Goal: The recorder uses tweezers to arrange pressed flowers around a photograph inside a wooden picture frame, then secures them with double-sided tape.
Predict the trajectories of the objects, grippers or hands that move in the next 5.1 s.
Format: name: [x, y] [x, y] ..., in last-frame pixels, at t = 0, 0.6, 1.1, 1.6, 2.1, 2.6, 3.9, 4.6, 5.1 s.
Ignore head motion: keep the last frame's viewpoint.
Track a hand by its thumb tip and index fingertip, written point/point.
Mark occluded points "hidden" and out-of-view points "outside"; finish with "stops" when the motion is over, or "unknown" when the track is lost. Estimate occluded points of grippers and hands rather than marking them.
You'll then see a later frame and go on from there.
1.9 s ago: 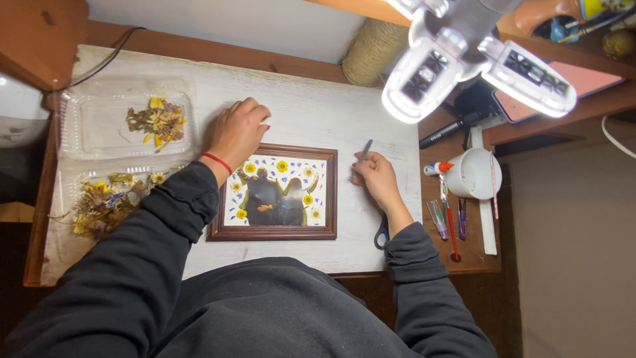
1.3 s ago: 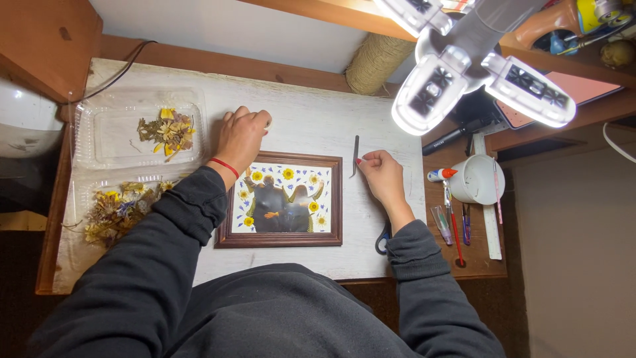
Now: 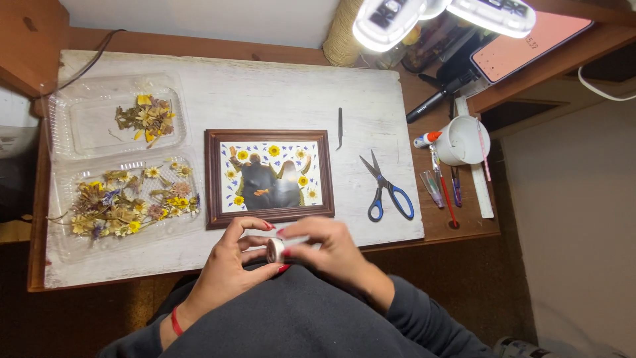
black curved tweezers: [340, 128] [342, 127] [355, 128] [345, 149] [335, 154] [332, 156] [336, 156] stops
small white tape roll: [275, 251] [242, 245] [263, 222] [265, 219] hidden hidden hidden hidden hidden
left hand: [279, 264]/[267, 229] [250, 252]/[251, 228] [269, 229]/[273, 203] [271, 227]/[276, 200] [289, 208]/[310, 187] [302, 201]/[311, 190] [301, 195]/[308, 186] [285, 194]/[301, 183] [276, 198]/[288, 179]
right hand: [290, 244]/[283, 230] [343, 138]/[348, 142] [350, 141]/[354, 139] [336, 155]/[333, 154] [325, 160]/[328, 158] [324, 162]/[328, 159] [328, 160]/[330, 157] [326, 164]/[329, 161] [326, 164]/[330, 163]

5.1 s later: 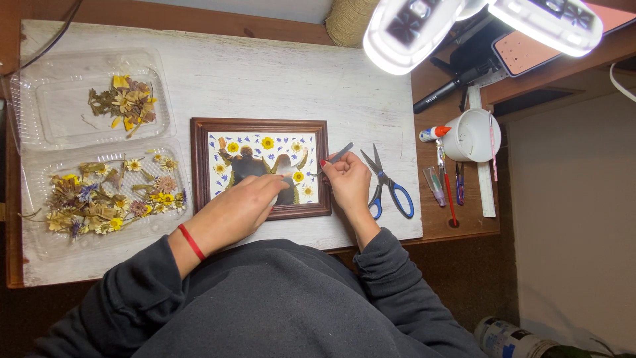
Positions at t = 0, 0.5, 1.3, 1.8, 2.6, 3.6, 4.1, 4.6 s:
black curved tweezers: [336, 158] [335, 158] [336, 158] [337, 158] [341, 158] [319, 156] [331, 156] [332, 158]
small white tape roll: hidden [258, 207] [258, 213] hidden hidden [249, 213] [248, 216] [249, 220]
left hand: [271, 206]/[284, 185] [264, 215]/[268, 195] [263, 221]/[266, 202] [296, 201]/[305, 190] [298, 196]/[307, 185] [253, 221]/[260, 199] [252, 223]/[259, 203] [253, 226]/[259, 207]
right hand: [325, 164]/[329, 163] [325, 165]/[330, 164] [323, 164]/[330, 164] [324, 164]/[332, 162] [328, 163]/[335, 159] [313, 163]/[315, 159] [323, 163]/[326, 161] [323, 163]/[325, 161]

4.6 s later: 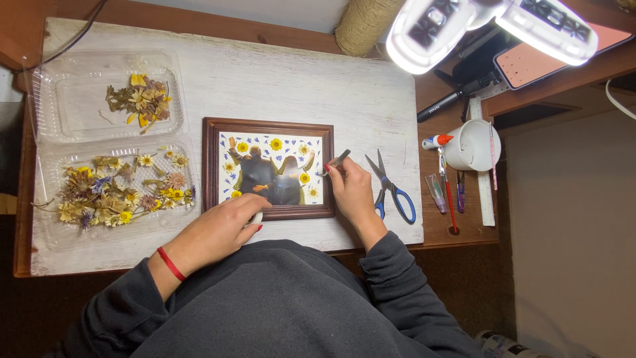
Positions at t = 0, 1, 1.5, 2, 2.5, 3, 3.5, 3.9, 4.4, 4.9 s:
black curved tweezers: [337, 162] [339, 156] [341, 156] [364, 138] stops
small white tape roll: [256, 218] [263, 229] [263, 235] [260, 238] [257, 245] [250, 273] [240, 315] [230, 337] [243, 346] [255, 334]
left hand: [260, 224]/[266, 206] [268, 238]/[273, 219] [270, 244]/[273, 227] [264, 247]/[270, 226] [262, 261]/[260, 208] [261, 288]/[260, 233] [251, 328]/[249, 278] [239, 352]/[244, 305] outside/[260, 319] [259, 353]/[261, 321]
right hand: [330, 166]/[331, 164] [329, 163]/[330, 162] [329, 163]/[330, 163] [355, 140]/[357, 144] [305, 193]/[302, 187] [263, 275]/[263, 262] [254, 316]/[257, 305] [244, 340]/[243, 333] [252, 352]/[256, 341] [263, 340]/[270, 328]

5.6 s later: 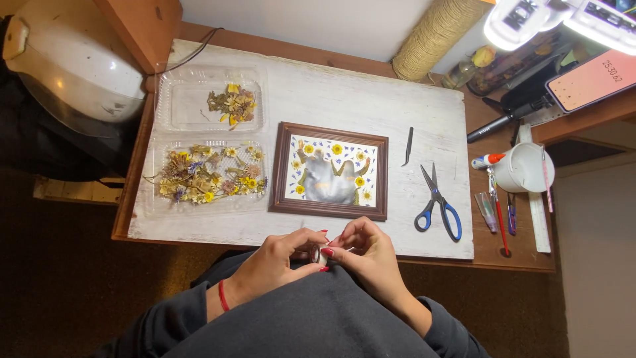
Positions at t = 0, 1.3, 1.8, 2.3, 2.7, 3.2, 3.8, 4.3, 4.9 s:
small white tape roll: [320, 256] [316, 231] [318, 233] [315, 228] [315, 227] [316, 231] stops
blue and black scissors: [436, 196] [436, 196] [433, 193] [425, 205] [378, 228] [369, 228] [367, 228] [366, 228] [362, 229]
left hand: [322, 269]/[325, 244] [320, 244]/[322, 224] stops
right hand: [331, 250]/[343, 238] [409, 202]/[416, 196] [424, 218]/[450, 204] [432, 233]/[430, 204] [406, 245]/[390, 222] [394, 247]/[380, 222] [394, 247]/[381, 222] [393, 247]/[379, 222] [392, 245]/[374, 221]

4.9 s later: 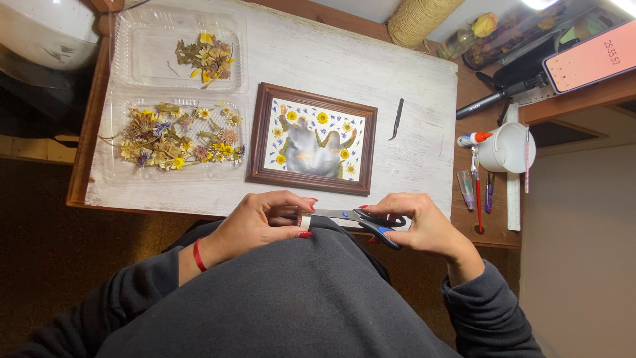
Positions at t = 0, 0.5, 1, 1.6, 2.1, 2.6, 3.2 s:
small white tape roll: [304, 222] [303, 224] [304, 224] [304, 222] [306, 212] [294, 116] [313, 72]
blue and black scissors: [351, 216] [349, 217] [348, 217] [347, 219] [350, 214] [442, 182] [435, 181]
left hand: [302, 231]/[312, 211] [303, 233]/[311, 215] [304, 234]/[312, 216] [304, 233]/[313, 212] [305, 227]/[314, 193] [306, 128]/[307, 101] [315, 81]/[323, 60]
right hand: [382, 236]/[366, 210] [380, 237]/[362, 209] [380, 238]/[362, 211] [378, 240]/[358, 213] [369, 240]/[351, 210] [430, 203]/[451, 191] [420, 202]/[442, 192]

